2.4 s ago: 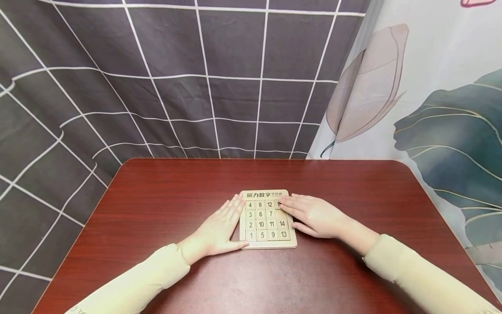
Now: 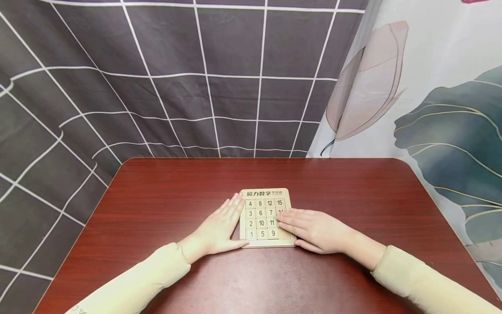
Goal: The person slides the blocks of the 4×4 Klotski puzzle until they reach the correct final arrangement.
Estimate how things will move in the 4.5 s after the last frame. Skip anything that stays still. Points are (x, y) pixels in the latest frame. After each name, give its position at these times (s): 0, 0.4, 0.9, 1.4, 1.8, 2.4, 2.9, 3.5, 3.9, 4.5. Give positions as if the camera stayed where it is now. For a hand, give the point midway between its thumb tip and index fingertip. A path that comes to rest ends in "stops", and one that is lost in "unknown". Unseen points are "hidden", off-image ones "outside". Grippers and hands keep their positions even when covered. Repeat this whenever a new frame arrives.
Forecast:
wooden tile number 9: (273, 233) (274, 233) (284, 233) hidden hidden hidden hidden hidden hidden hidden
wooden tile number 1: (251, 234) (251, 234) (251, 234) (251, 234) (251, 234) (251, 234) (252, 235) (261, 234) stops
right hand: (288, 234) (284, 246) (294, 243) (282, 245) unknown

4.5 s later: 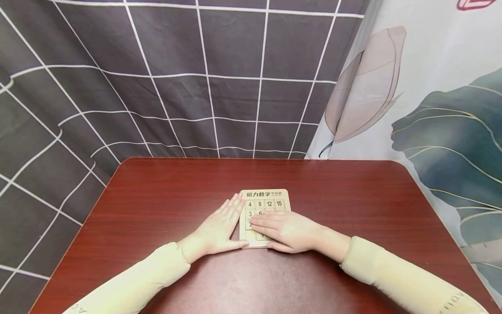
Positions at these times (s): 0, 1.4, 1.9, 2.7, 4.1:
wooden tile number 2: (251, 224) (251, 235) stops
wooden tile number 3: (250, 214) (250, 213) (250, 222) stops
right hand: (262, 236) (259, 225) (259, 234) (259, 215) (268, 215)

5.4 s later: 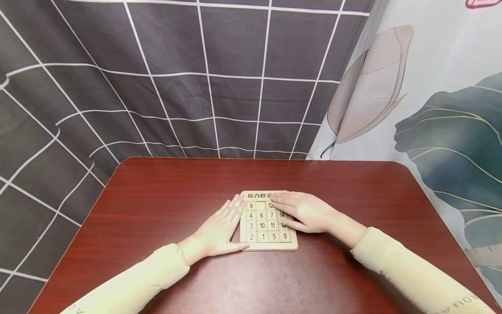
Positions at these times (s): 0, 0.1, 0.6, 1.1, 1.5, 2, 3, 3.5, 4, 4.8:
right hand: (279, 213) (280, 214) (271, 215) (278, 212) (289, 217) (281, 217) (290, 221) (289, 214) (291, 230) (291, 226)

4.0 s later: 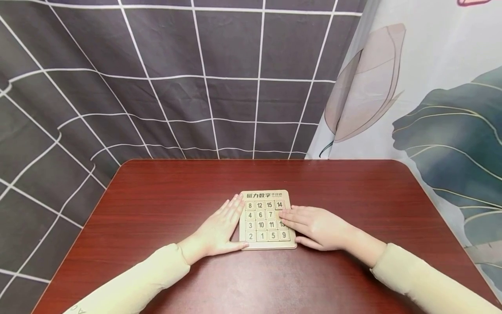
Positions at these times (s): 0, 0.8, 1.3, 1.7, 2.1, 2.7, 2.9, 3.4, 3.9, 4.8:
wooden tile number 13: (282, 224) (281, 215) stops
wooden tile number 9: (284, 235) (284, 235) (284, 235) (282, 225) (283, 224) (282, 224) (282, 224) (282, 224) hidden hidden
wooden tile number 5: (273, 235) (273, 235) (273, 235) (273, 235) (273, 235) (276, 235) (284, 235) hidden hidden hidden
wooden tile number 1: (262, 235) (262, 235) (262, 235) (262, 235) (262, 235) (262, 235) (262, 235) (262, 235) (262, 236) (273, 236)
right hand: (290, 229) (290, 225) (294, 246) (292, 237) (290, 238) (287, 247) (293, 247) (288, 249) (274, 250) (278, 250)

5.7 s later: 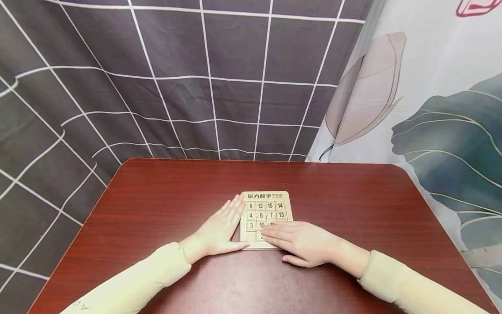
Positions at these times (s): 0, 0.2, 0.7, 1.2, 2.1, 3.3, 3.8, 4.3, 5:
right hand: (275, 249) (277, 248) (269, 238) (263, 246) (265, 233) (265, 229) (261, 216) (263, 227) (271, 217)

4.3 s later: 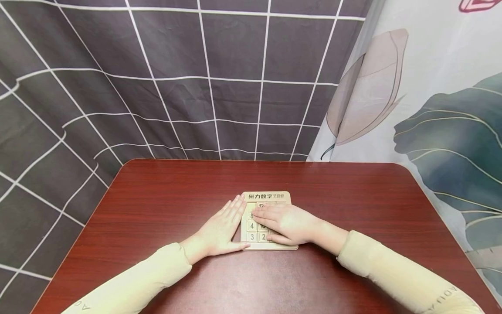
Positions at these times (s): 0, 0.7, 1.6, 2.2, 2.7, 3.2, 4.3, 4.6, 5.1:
wooden tile number 14: hidden hidden hidden hidden hidden (281, 205) (271, 205) stops
right hand: (263, 227) (272, 218) (271, 216) (278, 216) (273, 216) (290, 218) (288, 222) (290, 224) (289, 215)

